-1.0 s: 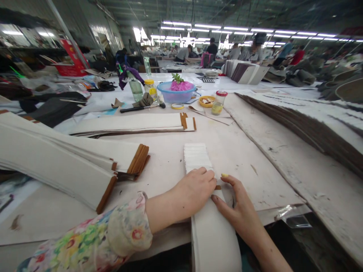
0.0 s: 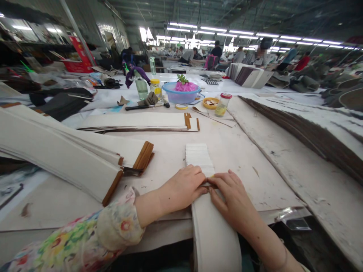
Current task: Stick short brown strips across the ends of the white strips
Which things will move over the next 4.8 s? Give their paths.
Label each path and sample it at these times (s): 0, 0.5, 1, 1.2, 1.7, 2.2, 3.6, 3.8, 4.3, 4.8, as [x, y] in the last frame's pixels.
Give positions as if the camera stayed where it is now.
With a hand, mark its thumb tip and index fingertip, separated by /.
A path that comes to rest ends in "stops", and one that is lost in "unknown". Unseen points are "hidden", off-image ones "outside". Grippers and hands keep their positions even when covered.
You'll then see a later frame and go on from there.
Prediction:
left hand: [208, 191]/[204, 187] [199, 193]/[196, 182] [198, 194]/[196, 186] [188, 199]/[195, 186] [196, 164]/[198, 165] [202, 170]/[202, 173] [210, 179]/[212, 181] [211, 180]/[212, 183] [204, 177]/[205, 175] [204, 177]/[208, 175]
right hand: [213, 189]/[207, 182] [206, 190]/[205, 183] [203, 189]/[196, 184] [203, 191]/[197, 183] [205, 192]/[198, 184] [205, 192]/[198, 183] [208, 192]/[203, 190] [209, 191]/[204, 192] [206, 183]/[206, 175] [207, 179]/[208, 173]

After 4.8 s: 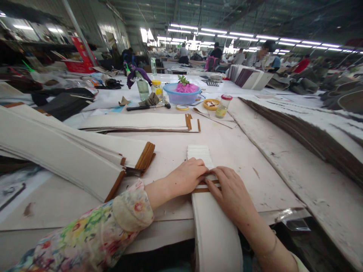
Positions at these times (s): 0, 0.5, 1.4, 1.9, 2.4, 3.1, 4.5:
small bunch of white strips with brown ends: [214, 230] [215, 232] [215, 231] [216, 231] [216, 235] [214, 232] [211, 239]
left hand: [206, 177]/[209, 176] [204, 179]/[205, 175] [197, 181]/[194, 179] [191, 182]/[192, 181] [191, 150]/[197, 146] [201, 165]/[199, 169] [210, 173]/[211, 174]
right hand: [209, 180]/[210, 174] [208, 180]/[212, 182] [202, 179]/[202, 182] [199, 182]/[195, 181] [198, 183]/[193, 180] [200, 182]/[196, 180] [203, 189]/[198, 188]

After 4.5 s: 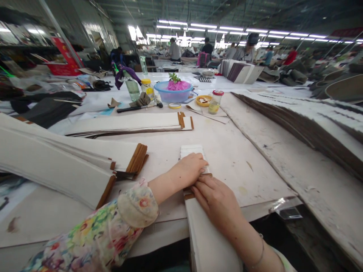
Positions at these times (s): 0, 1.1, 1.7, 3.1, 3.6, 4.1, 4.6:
left hand: [204, 170]/[205, 171] [199, 172]/[202, 173] [194, 173]/[193, 172] [182, 181]/[187, 174] [196, 199]/[186, 166] [196, 200]/[185, 166] [198, 202]/[193, 183]
right hand: [196, 187]/[191, 186] [200, 182]/[195, 183] [196, 177]/[195, 169] [190, 179]/[187, 177] [209, 159]/[206, 163] [198, 165]/[203, 173] [203, 164]/[207, 173]

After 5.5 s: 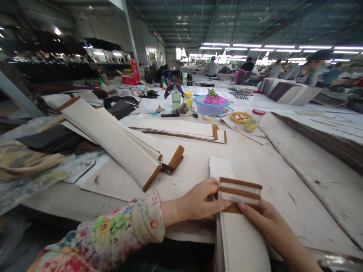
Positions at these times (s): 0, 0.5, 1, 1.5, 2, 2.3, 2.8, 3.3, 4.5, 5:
small bunch of white strips with brown ends: [241, 242] [244, 233] [94, 139] [159, 133] stops
large pile of white strips with brown ends: [116, 142] [116, 142] [116, 142] [116, 142] [116, 142] [116, 142] [116, 142] [131, 140] [134, 144] [151, 145]
left hand: [230, 207]/[234, 197] [238, 252]/[246, 230] [15, 51]/[87, 92] [170, 149]/[174, 139] [222, 185]/[226, 179] [231, 197]/[231, 184] [194, 175]/[198, 161] [109, 156]/[112, 152] [160, 167]/[157, 171] [185, 169]/[185, 167]
right hand: [238, 204]/[229, 196] [255, 190]/[227, 194] [232, 199]/[221, 197] [228, 208]/[221, 204] [228, 212]/[220, 208] [232, 221]/[224, 213] [236, 207]/[235, 195] [236, 209]/[234, 196] [237, 206]/[234, 196] [237, 206]/[234, 196]

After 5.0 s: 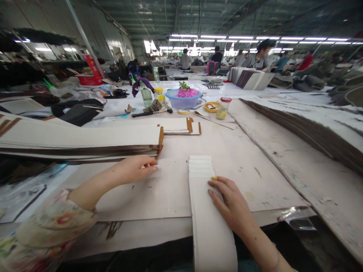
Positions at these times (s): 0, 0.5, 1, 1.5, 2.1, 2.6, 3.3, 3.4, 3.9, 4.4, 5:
staggered stack of plain white strips: [210, 215] [208, 213] [207, 214] [208, 216] [211, 217] [211, 218] [207, 216] [208, 215] [205, 217] [203, 213] [203, 215]
left hand: [158, 169]/[160, 167] [203, 183]/[201, 181] [208, 184]/[210, 181] [209, 185]/[213, 181] [211, 185]/[213, 188] [210, 189]/[213, 186] [209, 190]/[204, 187] [209, 189]/[203, 187] [198, 190]/[195, 181] [197, 189]/[193, 188] [186, 188]/[192, 185]
right hand: [212, 193]/[210, 184] [213, 194]/[210, 189] [216, 197]/[210, 192] [215, 204]/[210, 206] [214, 203]/[211, 206] [214, 201]/[212, 206] [211, 187]/[206, 184] [210, 187]/[206, 186] [202, 188]/[200, 182] [205, 189]/[199, 190] [198, 194]/[194, 185]

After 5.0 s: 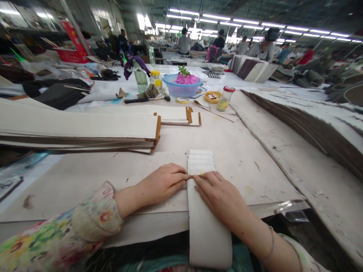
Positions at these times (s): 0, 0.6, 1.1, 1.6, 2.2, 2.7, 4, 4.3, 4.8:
left hand: [186, 182]/[192, 179] [197, 169]/[197, 171] [208, 162]/[204, 168] [207, 169]/[214, 168] [211, 179]/[211, 180] [204, 176]/[203, 173] [195, 182]/[193, 176] [190, 187]/[193, 173] [201, 147]/[203, 146]
right hand: [198, 188]/[193, 179] [204, 186]/[197, 179] [207, 186]/[200, 181] [209, 186]/[203, 185] [212, 188]/[207, 191] [210, 177]/[205, 171] [196, 179]/[192, 176] [203, 180]/[198, 174] [212, 180]/[207, 172]

